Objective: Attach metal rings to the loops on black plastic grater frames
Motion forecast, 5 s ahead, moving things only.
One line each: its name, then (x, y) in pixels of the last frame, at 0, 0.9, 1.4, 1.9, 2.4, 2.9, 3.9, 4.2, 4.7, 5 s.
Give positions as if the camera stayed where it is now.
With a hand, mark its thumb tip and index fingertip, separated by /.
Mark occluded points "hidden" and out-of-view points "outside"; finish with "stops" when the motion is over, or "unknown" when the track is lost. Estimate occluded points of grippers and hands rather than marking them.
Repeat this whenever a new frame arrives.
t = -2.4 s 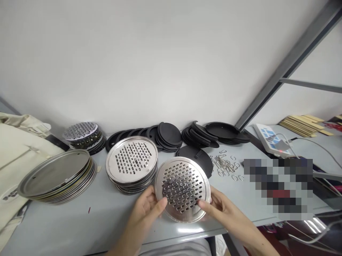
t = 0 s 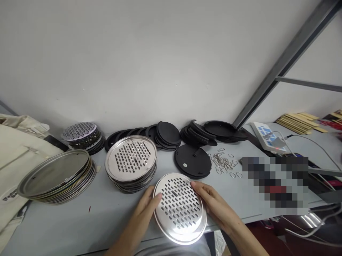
perforated metal disc with patterned back: (180, 208) (181, 215) (179, 215) (180, 209) (172, 209) (171, 208) (162, 195) stops
stack of perforated metal plates: (131, 164) (131, 164) (131, 164) (131, 164) (131, 164) (124, 165) (110, 166) stops
black plastic grater frame: (203, 129) (203, 129) (203, 129) (203, 129) (203, 129) (203, 129) (203, 129) (203, 129) (202, 130) (203, 122)
right hand: (192, 182)/(189, 194) (185, 179)/(189, 191) (165, 170)/(184, 182) (180, 166)/(181, 178) (162, 154)/(161, 165) unknown

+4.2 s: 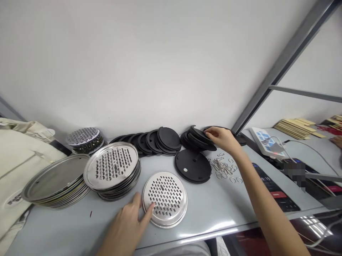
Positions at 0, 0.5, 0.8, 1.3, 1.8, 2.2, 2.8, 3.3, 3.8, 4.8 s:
perforated metal disc with patterned back: (165, 199) (165, 199) (165, 199) (165, 199) (165, 199) (167, 196) (175, 176) (183, 183) (182, 202) (176, 207)
black plastic grater frame: (202, 134) (201, 136) (202, 127) (177, 181) (149, 229) (143, 231) (144, 230) (160, 211) (157, 208) (163, 218)
left hand: (150, 203)/(141, 209) (166, 224)/(180, 204) (166, 224)/(180, 203) (159, 214)/(160, 183) (132, 213)/(133, 199) (128, 215)/(133, 203) (127, 211)/(134, 199) (148, 195)/(144, 187) (142, 193)/(140, 186) (143, 190)/(144, 188)
right hand: (204, 134)/(201, 134) (202, 137)/(202, 136) (201, 128)/(201, 128) (191, 214)/(179, 213) (183, 180)/(179, 176) (159, 195)/(160, 171) (172, 165)/(177, 164) (198, 192)/(190, 186) (189, 179)/(188, 178) (177, 180)/(176, 177)

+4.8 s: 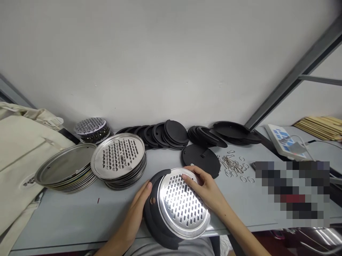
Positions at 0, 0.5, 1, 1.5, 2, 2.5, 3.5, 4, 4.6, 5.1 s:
perforated metal disc with patterned back: (184, 203) (174, 205) (176, 208) (175, 203) (175, 197) stops
black plastic grater frame: (168, 210) (171, 208) (172, 210) (171, 206) (171, 201) stops
small metal ring hook: hidden hidden hidden hidden hidden (230, 160) (201, 173) (189, 177) (178, 179) (178, 179)
left hand: (148, 182)/(149, 180) (145, 183)/(148, 181) (154, 187)/(151, 182) unknown
right hand: (184, 174)/(183, 172) (184, 173)/(180, 167) (191, 174)/(184, 167) (237, 165)/(234, 163) (230, 159)/(231, 162) (229, 159)/(231, 162) (204, 175)/(205, 176) (223, 164)/(223, 166) (225, 159)/(226, 161) (225, 159)/(228, 162)

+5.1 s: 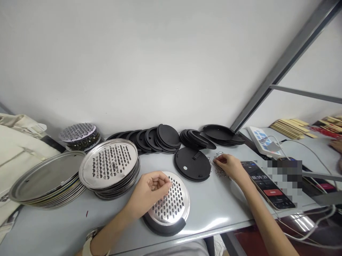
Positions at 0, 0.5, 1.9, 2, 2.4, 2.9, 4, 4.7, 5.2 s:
small metal ring clip: (214, 161) (207, 160) (177, 178) (178, 178) (177, 180) (177, 183) (175, 184) (176, 185) (176, 188)
left hand: (171, 183)/(170, 187) (171, 178)/(170, 183) (176, 181)/(175, 182) (177, 183)/(177, 183) (175, 185)/(176, 186) (173, 184)/(174, 184) (171, 181)/(174, 178) (169, 182)/(176, 184) (169, 180)/(172, 177)
right hand: (215, 160)/(218, 163) (207, 161)/(208, 162) (181, 177)/(180, 177) (181, 179)/(180, 180) (180, 184)/(176, 182) (180, 184)/(178, 188) (178, 188)/(176, 190) (179, 187)/(178, 190) (179, 186)/(178, 189)

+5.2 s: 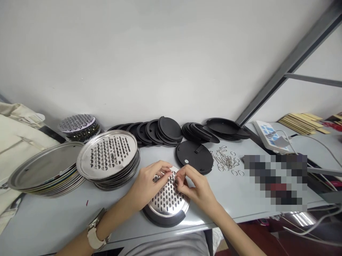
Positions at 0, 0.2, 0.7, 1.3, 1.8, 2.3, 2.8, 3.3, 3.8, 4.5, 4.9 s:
small metal ring hook: (173, 172) (173, 174) (174, 174) (175, 175) (176, 176) (175, 174) (176, 174) (176, 174) (178, 175) stops
small metal ring clip: (176, 181) (176, 179) (176, 178) (177, 178) (178, 176) (178, 175) (178, 175) (180, 175) (181, 176) stops
left hand: (169, 173)/(173, 170) (170, 174)/(174, 176) (170, 175)/(174, 177) (170, 185)/(180, 184) (175, 191)/(180, 184) (175, 194)/(180, 185) (175, 192)/(180, 184) (176, 197)/(181, 187) (179, 200)/(183, 189) (177, 203)/(182, 191) (178, 204)/(183, 192)
right hand: (180, 179)/(179, 181) (180, 179)/(178, 182) (179, 180)/(177, 183) (178, 178)/(178, 182) (177, 175)/(178, 181) (177, 175)/(178, 180) (177, 174)/(178, 178) (181, 171)/(183, 182) (183, 176)/(183, 184) (185, 175)/(183, 179) (181, 177)/(182, 184)

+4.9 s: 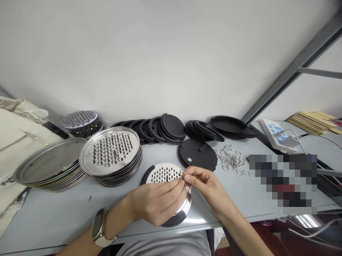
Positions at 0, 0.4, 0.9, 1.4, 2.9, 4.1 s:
black plastic grater frame: (166, 197) (166, 197) (166, 197) (166, 197) (166, 197) (170, 187)
small metal ring hook: (182, 176) (184, 178) (184, 175) (190, 174) (191, 170) (208, 172)
small metal ring clip: (184, 176) (187, 176) (185, 176) (190, 171) (192, 172) (210, 175)
left hand: (180, 203)/(186, 191) (182, 204)/(187, 193) (182, 205)/(187, 193) (172, 181)/(180, 178) (177, 209)/(178, 185) (147, 179)/(147, 171)
right hand: (184, 175)/(185, 182) (192, 174)/(190, 179) (185, 176)/(186, 182) (192, 168)/(188, 172) (194, 176)/(191, 170) (211, 174)/(210, 181)

